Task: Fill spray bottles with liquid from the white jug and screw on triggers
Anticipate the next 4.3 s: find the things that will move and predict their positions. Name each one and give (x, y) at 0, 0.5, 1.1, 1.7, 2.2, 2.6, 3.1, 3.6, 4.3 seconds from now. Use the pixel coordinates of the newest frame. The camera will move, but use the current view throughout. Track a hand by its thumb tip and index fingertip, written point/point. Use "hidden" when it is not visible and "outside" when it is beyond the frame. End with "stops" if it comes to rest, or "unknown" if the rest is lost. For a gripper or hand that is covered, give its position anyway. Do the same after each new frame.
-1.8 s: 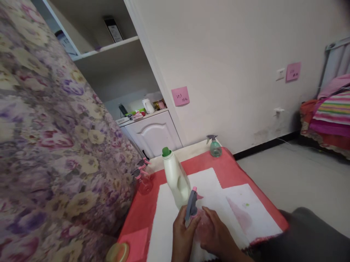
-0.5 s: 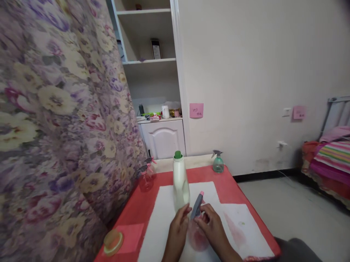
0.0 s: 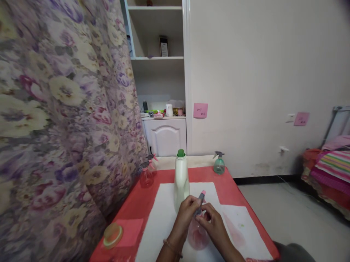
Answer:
left hand: (201, 200)/(199, 208) (203, 200)/(200, 207) (200, 198)/(199, 196) (203, 195)/(206, 198) (201, 195)/(204, 198) stops
right hand: (197, 217)/(197, 215) (198, 218)/(196, 212) (196, 216)/(193, 208) (197, 216)/(194, 209) stops

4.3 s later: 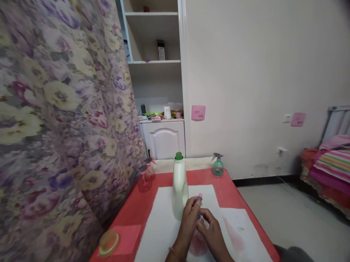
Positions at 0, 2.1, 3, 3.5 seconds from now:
pink spray bottle with grey and pink trigger: (197, 240) (196, 232) (180, 234) (179, 236)
right hand: (197, 222)/(195, 215) (199, 247)/(204, 223) (196, 257)/(192, 240) (196, 258)/(190, 251)

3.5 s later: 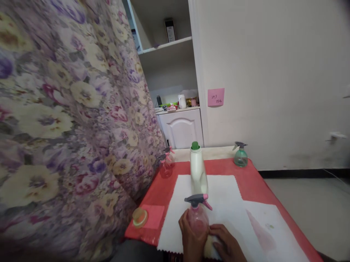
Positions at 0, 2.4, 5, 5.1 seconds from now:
pink spray bottle with grey and pink trigger: (198, 219) hidden (160, 178) (160, 178)

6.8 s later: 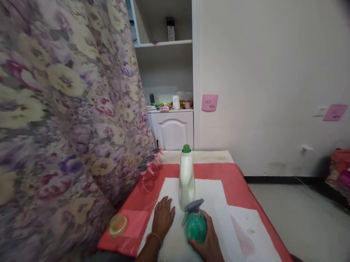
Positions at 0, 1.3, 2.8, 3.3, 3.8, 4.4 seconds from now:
green spray bottle: (196, 227) (197, 228) hidden hidden (200, 223) (203, 224)
left hand: (172, 207)/(172, 201) (195, 210)/(195, 205) unknown

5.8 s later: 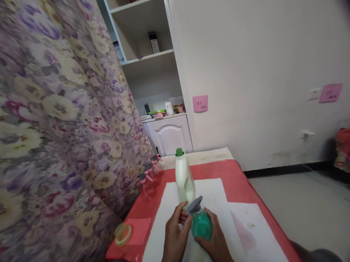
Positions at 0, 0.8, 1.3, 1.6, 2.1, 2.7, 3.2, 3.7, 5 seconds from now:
green spray bottle: (201, 226) (201, 229) stops
left hand: (192, 214)/(188, 203) (190, 211)/(194, 205) (193, 208)/(198, 204) (193, 207)/(197, 204) (194, 209)/(198, 204) (192, 207)/(197, 204) (192, 209)/(197, 205) (193, 208)/(198, 206) (194, 209)/(198, 202)
right hand: (199, 234)/(206, 210) (201, 240)/(202, 210) (202, 224)/(200, 207) (198, 218)/(195, 209) (197, 218)/(195, 207) (197, 219)/(193, 208) (197, 222)/(195, 204) (197, 222)/(198, 204) (196, 221)/(195, 204)

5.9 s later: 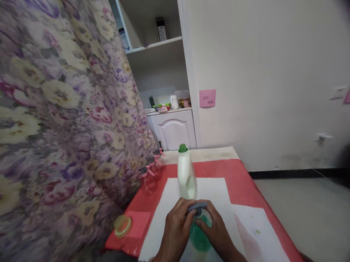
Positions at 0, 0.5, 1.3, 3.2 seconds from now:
grey spray trigger with tube: (197, 207) (197, 207) (176, 197) (141, 204)
left hand: (194, 209)/(200, 206) (195, 210)/(199, 204) (173, 201)/(173, 193) (138, 199)/(133, 199)
right hand: (197, 219)/(196, 206) (198, 220)/(196, 205) (206, 223)/(205, 202) (201, 253)/(202, 213)

